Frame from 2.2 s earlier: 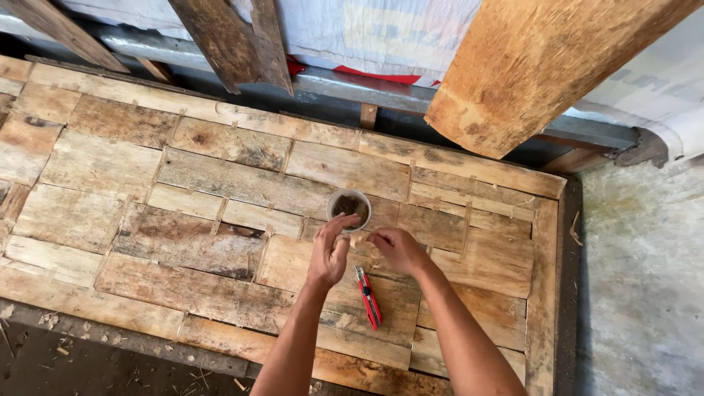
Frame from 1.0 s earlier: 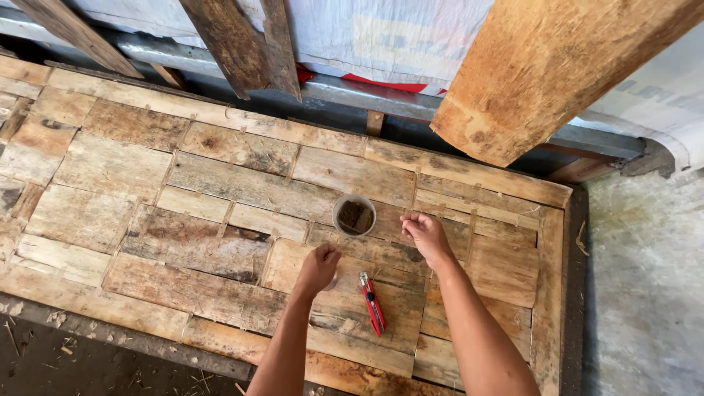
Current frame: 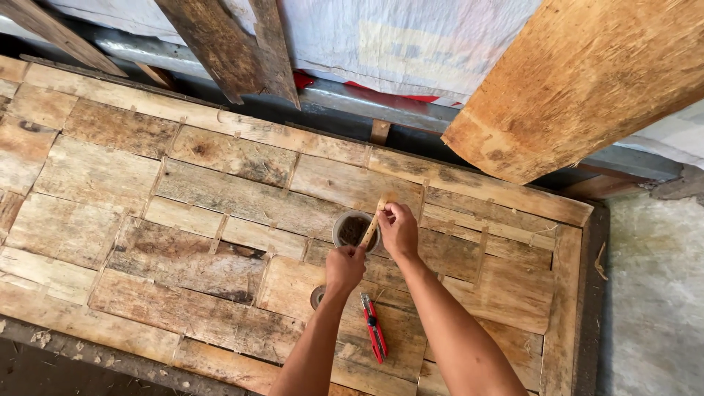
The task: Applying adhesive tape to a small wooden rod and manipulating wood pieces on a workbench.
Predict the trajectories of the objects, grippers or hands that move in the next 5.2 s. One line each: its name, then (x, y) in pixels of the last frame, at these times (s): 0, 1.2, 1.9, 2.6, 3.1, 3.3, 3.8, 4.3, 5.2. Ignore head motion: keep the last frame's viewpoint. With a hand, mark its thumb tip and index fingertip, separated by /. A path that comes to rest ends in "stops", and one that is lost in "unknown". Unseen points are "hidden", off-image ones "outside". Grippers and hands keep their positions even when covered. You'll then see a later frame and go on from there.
strip of brown paper tape: (372, 227) (363, 248) (355, 286) (354, 319) (364, 318) (375, 322) (444, 358) (447, 390) outside
left hand: (364, 243)/(362, 260) (358, 274)/(358, 290) (344, 345)/(340, 361) (336, 371)/(331, 389) (336, 370)/(331, 387) (346, 378)/(341, 395) outside outside outside
right hand: (378, 212)/(384, 210) (362, 236)/(380, 233) (363, 236)/(381, 237) (382, 231)/(377, 249) (385, 248)/(390, 246) (404, 254)/(402, 249) (485, 290)/(482, 291) (468, 316)/(467, 314) (442, 321)/(448, 320)

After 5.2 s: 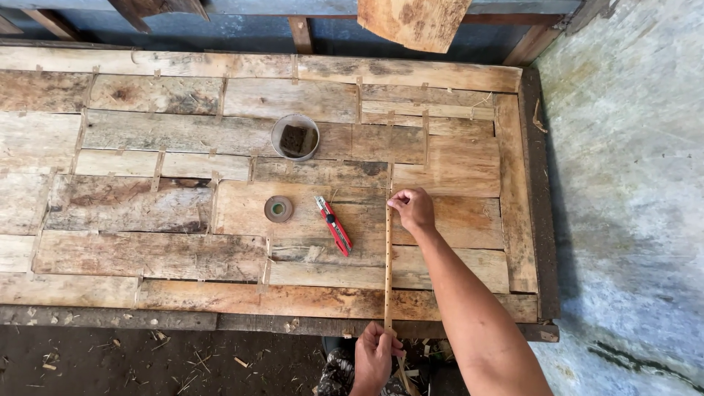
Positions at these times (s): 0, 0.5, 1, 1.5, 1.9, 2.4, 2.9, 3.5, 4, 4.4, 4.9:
strip of brown paper tape: (388, 275) (392, 272) (389, 262) stops
left hand: (387, 330)/(392, 337) (379, 308)/(367, 302) (377, 224)/(381, 200) (375, 228)/(384, 199) (372, 227)/(389, 198) (374, 222)/(381, 198) (376, 223)/(381, 197) (376, 223)/(381, 198) (375, 224)/(381, 199) (373, 224)/(382, 196) (373, 229)/(389, 200)
right hand: (388, 203)/(394, 201) (387, 201)/(394, 200) (389, 201)/(397, 199) (395, 197)/(402, 198) (400, 205)/(404, 207) (387, 199)/(407, 210) (390, 205)/(406, 208) (386, 210)/(408, 213) (385, 216)/(410, 211) (386, 220)/(410, 211) (391, 214)/(408, 211)

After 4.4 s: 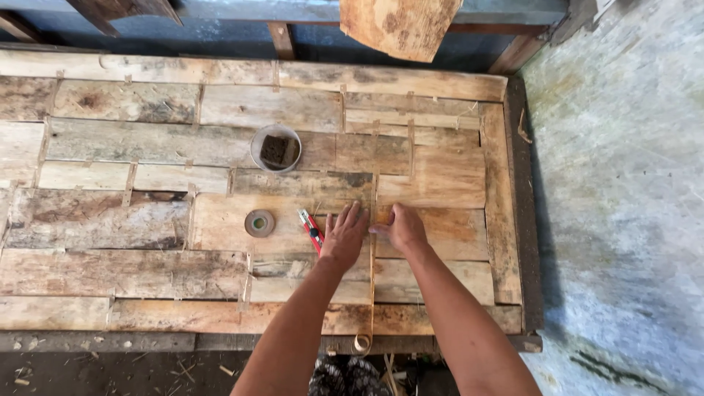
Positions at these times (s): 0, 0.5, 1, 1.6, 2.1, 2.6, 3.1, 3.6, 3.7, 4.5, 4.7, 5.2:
left hand: (357, 235)/(366, 206) (357, 240)/(372, 211) (357, 239)/(374, 214) (357, 240)/(373, 211) (358, 239)/(370, 210) (357, 237)/(370, 209) (360, 238)/(372, 211) (358, 240)/(372, 212) (359, 239)/(372, 210) (359, 240)/(371, 211) (358, 239)/(371, 211) (370, 246)/(371, 211)
right hand: (370, 231)/(394, 222) (375, 224)/(392, 222) (380, 212)/(392, 217) (383, 228)/(391, 225) (370, 232)/(391, 221) (369, 236)/(391, 222) (368, 242)/(389, 220) (371, 242)/(391, 224) (370, 241)/(388, 217) (369, 249)/(389, 219) (369, 251)/(388, 223) (380, 238)/(390, 224)

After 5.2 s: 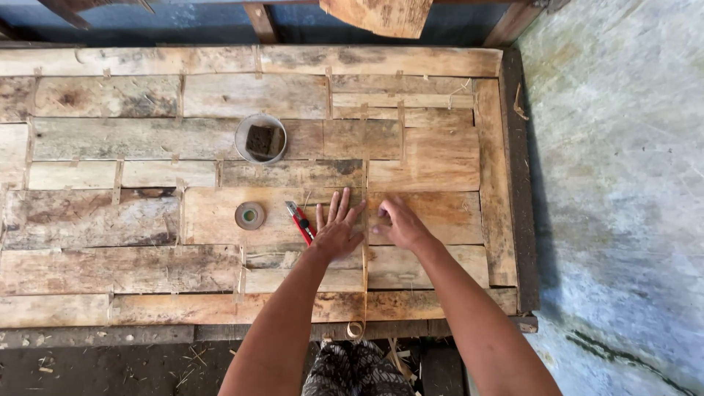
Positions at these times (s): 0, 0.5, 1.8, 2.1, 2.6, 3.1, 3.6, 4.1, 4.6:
left hand: (362, 239)/(362, 203) (368, 242)/(363, 202) (369, 253)/(366, 201) (371, 253)/(365, 202) (371, 252)/(364, 201) (371, 252)/(364, 200) (371, 256)/(363, 199) (369, 246)/(363, 202) (369, 254)/(360, 207)
right hand: (372, 230)/(382, 216) (371, 249)/(382, 248) (375, 255)/(382, 252) (387, 276)/(401, 254) (386, 275)/(399, 249) (388, 272)/(387, 244) (384, 271)/(386, 242) (380, 270)/(378, 244) (381, 269)/(379, 243)

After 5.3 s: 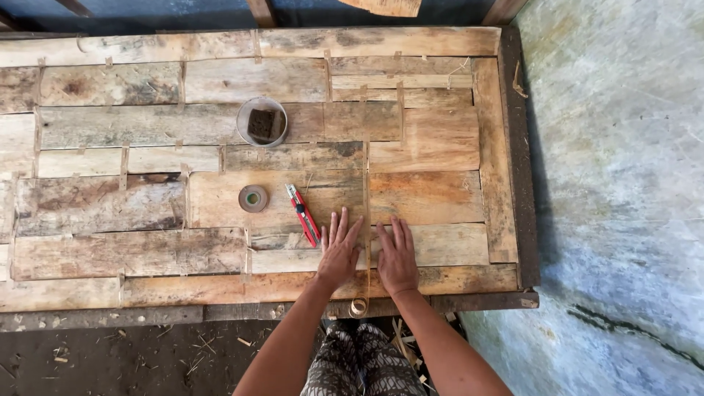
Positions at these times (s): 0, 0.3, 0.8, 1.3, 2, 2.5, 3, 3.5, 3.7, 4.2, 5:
left hand: (358, 250)/(359, 218) (356, 249)/(359, 215) (358, 258)/(359, 250) (359, 254)/(358, 251) (358, 255)/(360, 237) (354, 256)/(364, 229) (350, 260)/(370, 235) (353, 262)/(372, 252) (355, 253)/(356, 235) (367, 245)/(351, 221) (371, 273)/(358, 216)

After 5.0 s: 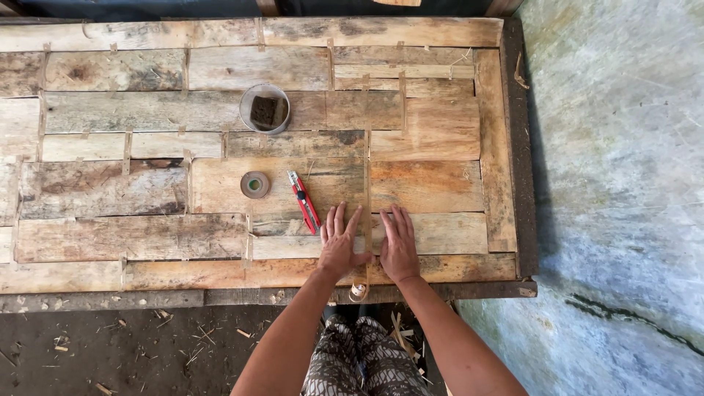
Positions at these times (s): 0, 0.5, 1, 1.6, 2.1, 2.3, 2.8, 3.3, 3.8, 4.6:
left hand: (372, 262)/(359, 205) (372, 251)/(359, 205) (370, 255)/(359, 205) (370, 255)/(352, 205) (367, 252)/(351, 203) (367, 250)/(351, 201) (368, 254)/(352, 203) (365, 250)/(353, 204) (351, 236)/(337, 199) (352, 239)/(339, 201)
right hand: (391, 238)/(382, 210) (390, 237)/(382, 209) (378, 221)/(389, 219) (363, 228)/(387, 227) (362, 216)/(389, 225) (360, 207)/(383, 221) (363, 233)/(390, 226) (361, 238)/(385, 232) (359, 237)/(388, 233) (367, 261)/(386, 218)

